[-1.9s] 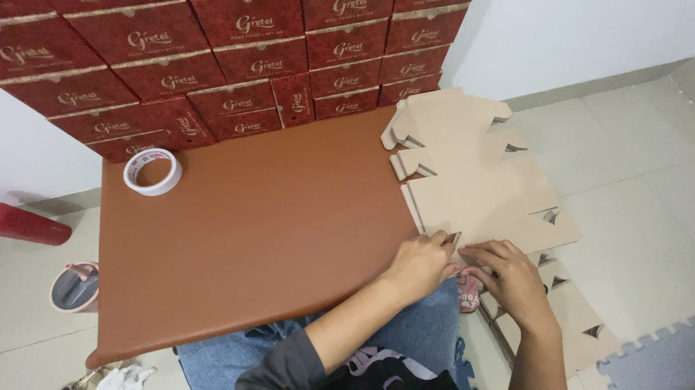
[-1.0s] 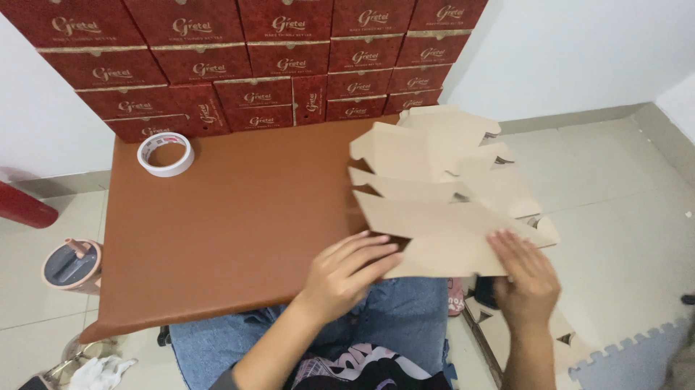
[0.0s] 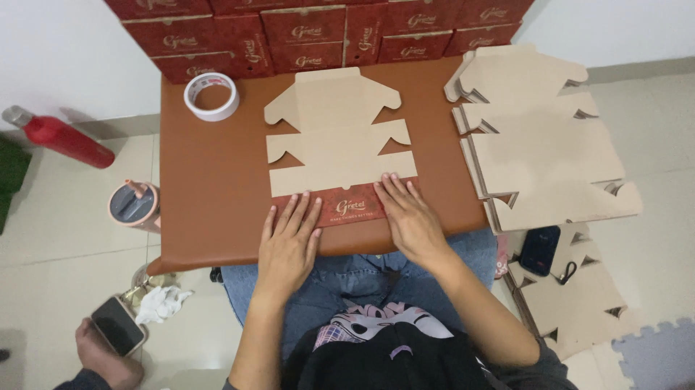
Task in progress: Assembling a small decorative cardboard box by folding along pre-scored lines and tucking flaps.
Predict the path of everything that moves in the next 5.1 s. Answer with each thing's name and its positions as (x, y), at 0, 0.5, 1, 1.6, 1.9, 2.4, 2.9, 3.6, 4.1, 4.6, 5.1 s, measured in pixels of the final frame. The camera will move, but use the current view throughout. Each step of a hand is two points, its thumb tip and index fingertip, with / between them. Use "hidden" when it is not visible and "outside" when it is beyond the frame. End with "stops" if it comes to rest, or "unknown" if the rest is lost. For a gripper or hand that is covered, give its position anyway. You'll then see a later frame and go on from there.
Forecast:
red and tan die-cut cardboard box: (340, 157) (362, 152) (368, 194) (352, 184) (351, 180) (351, 178) (356, 158) (353, 192) (358, 189) (350, 192) (347, 197)
left hand: (316, 230)/(321, 200) (325, 238)/(323, 195) (299, 280)/(324, 250) (298, 197)/(277, 197) (298, 191)/(270, 165) (288, 192)/(272, 162) (296, 159)/(292, 147) (308, 189)/(289, 181) (302, 193)/(297, 184) (304, 187)/(316, 129) (311, 182)/(319, 164)
right hand: (390, 211)/(375, 184) (331, 251)/(331, 200) (447, 250)/(422, 230) (406, 187)/(427, 151) (354, 206)/(367, 167) (379, 187)/(386, 151) (417, 142)/(420, 132) (408, 180)/(411, 161) (304, 225)/(320, 180) (383, 170)/(377, 133) (364, 173)/(342, 153)

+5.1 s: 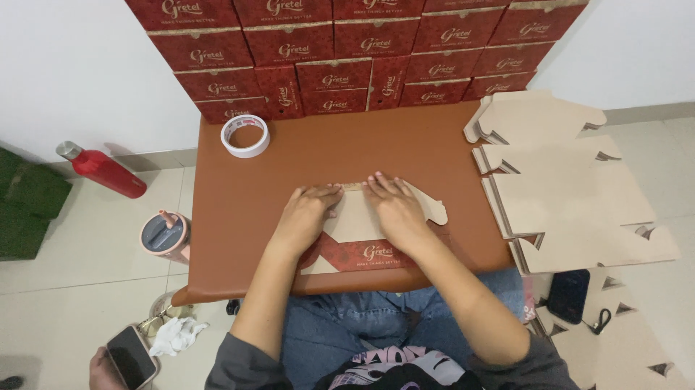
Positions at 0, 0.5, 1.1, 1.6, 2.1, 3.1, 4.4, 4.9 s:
red and tan die-cut cardboard box: (367, 229) (376, 227) (367, 225) (366, 226) (374, 219) (382, 226) (344, 243) (362, 239)
left hand: (335, 214)/(342, 197) (333, 216)/(347, 198) (366, 232)/(357, 185) (366, 235)/(356, 185) (358, 225)/(320, 188) (357, 185)/(357, 163) (272, 273)/(278, 257) (297, 259)/(293, 226)
right hand: (384, 206)/(363, 187) (433, 204)/(431, 183) (381, 249)/(387, 215) (374, 222)/(386, 191) (391, 255)/(401, 214) (391, 264)/(402, 218) (394, 270)/(383, 257) (457, 251)/(452, 248)

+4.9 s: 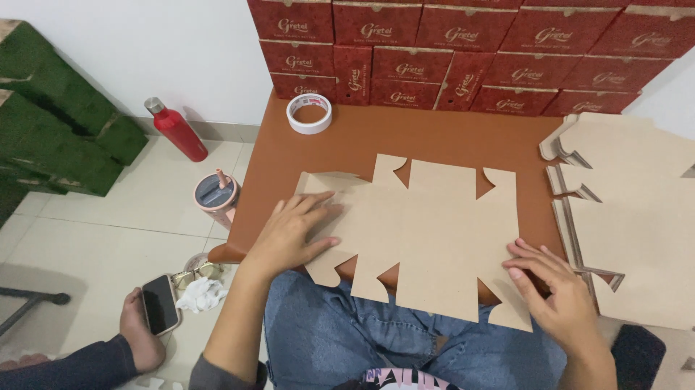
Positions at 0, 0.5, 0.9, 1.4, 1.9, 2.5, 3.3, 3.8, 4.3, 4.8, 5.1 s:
red and tan die-cut cardboard box: (407, 236) (407, 227) (425, 230) (467, 235) (455, 233) (454, 235) (418, 220) (402, 211) (402, 209) (399, 205) (398, 198)
left hand: (336, 242)/(339, 208) (312, 233)/(265, 208) (330, 235)/(304, 201) (430, 287)/(422, 242) (416, 190)/(399, 157) (407, 290)/(389, 214) (400, 281)/(374, 231) (353, 256)/(324, 234) (370, 289)/(329, 230) (361, 261)/(332, 244) (369, 233)/(332, 232)
right hand: (511, 272)/(505, 268) (464, 281)/(468, 247) (405, 310)/(410, 265) (446, 282)/(453, 246) (434, 286)/(443, 249) (400, 282)/(415, 228) (511, 264)/(513, 253) (508, 287)/(501, 254) (465, 295)/(460, 256) (470, 245)/(480, 227) (451, 271)/(453, 244)

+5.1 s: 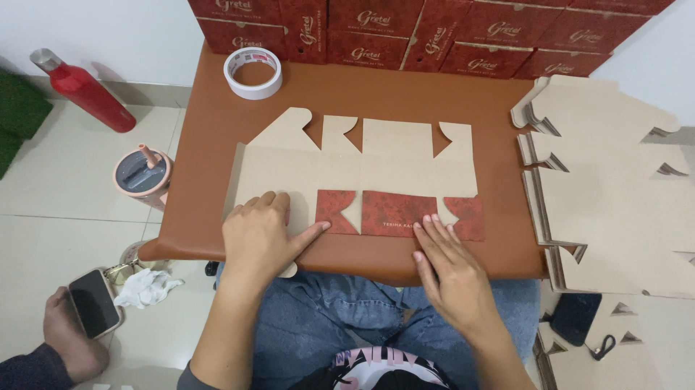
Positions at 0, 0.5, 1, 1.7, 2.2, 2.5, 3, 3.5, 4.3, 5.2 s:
red and tan die-cut cardboard box: (356, 179) (352, 178) (358, 182) (373, 188) (419, 197) (421, 186) (400, 181) (403, 181) (378, 182) (371, 182)
left hand: (325, 220)/(283, 222) (317, 214)/(283, 222) (316, 215)/(284, 226) (333, 234)/(322, 217) (343, 178)/(349, 146) (302, 196)/(301, 173) (424, 291)/(425, 249) (411, 286)/(419, 248) (354, 291)/(363, 269) (391, 315)/(370, 248)
right hand: (416, 256)/(417, 227) (333, 268)/(336, 222) (349, 274)/(362, 223) (496, 259)/(513, 224) (430, 332)/(434, 324) (371, 313)/(377, 292) (469, 283)/(490, 264) (421, 279)/(429, 241) (416, 302)/(430, 242) (466, 192)/(477, 192)

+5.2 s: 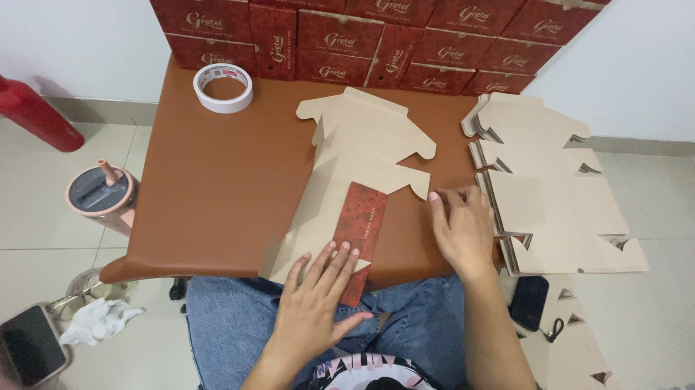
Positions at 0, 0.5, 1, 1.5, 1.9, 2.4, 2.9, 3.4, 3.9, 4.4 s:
red and tan die-cut cardboard box: (350, 190) (344, 189) (346, 187) (351, 192) (354, 195) (359, 194) (362, 185) (371, 189) (381, 185) (389, 185)
left hand: (375, 313)/(353, 250) (344, 302)/(355, 249) (345, 294)/(353, 248) (329, 285)/(341, 248) (384, 304)/(340, 253) (366, 295)/(363, 275) (367, 265)/(375, 238) (345, 268)/(350, 251) (358, 252)/(371, 225) (352, 277)/(370, 241)
right hand: (434, 196)/(443, 196) (368, 215)/(379, 180) (374, 182)/(381, 155) (392, 279)/(374, 246) (385, 238)/(364, 216) (389, 237)/(383, 223) (392, 220)/(379, 214) (381, 227)/(381, 229) (389, 233)/(372, 231) (382, 266)/(373, 239)

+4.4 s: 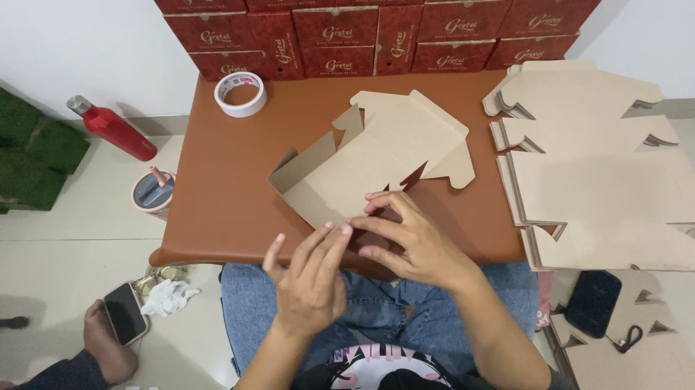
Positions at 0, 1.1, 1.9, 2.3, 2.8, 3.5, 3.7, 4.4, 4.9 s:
red and tan die-cut cardboard box: (367, 171) (362, 164) (362, 165) (362, 164) (362, 166) (371, 175) (375, 175) (377, 182) (358, 187)
left hand: (333, 263)/(344, 228) (364, 188)/(360, 195) (371, 193)/(368, 199) (375, 198)/(370, 205) (354, 190)/(356, 195) (348, 217)/(345, 216) (354, 212)/(351, 213) (356, 224)/(363, 209) (377, 282)/(366, 239)
right hand: (362, 253)/(354, 226) (388, 216)/(402, 218) (401, 215)/(412, 223) (403, 217)/(414, 226) (392, 218)/(385, 199) (409, 228)/(402, 217) (411, 229)/(401, 217) (415, 249)/(410, 222) (419, 261)/(403, 247)

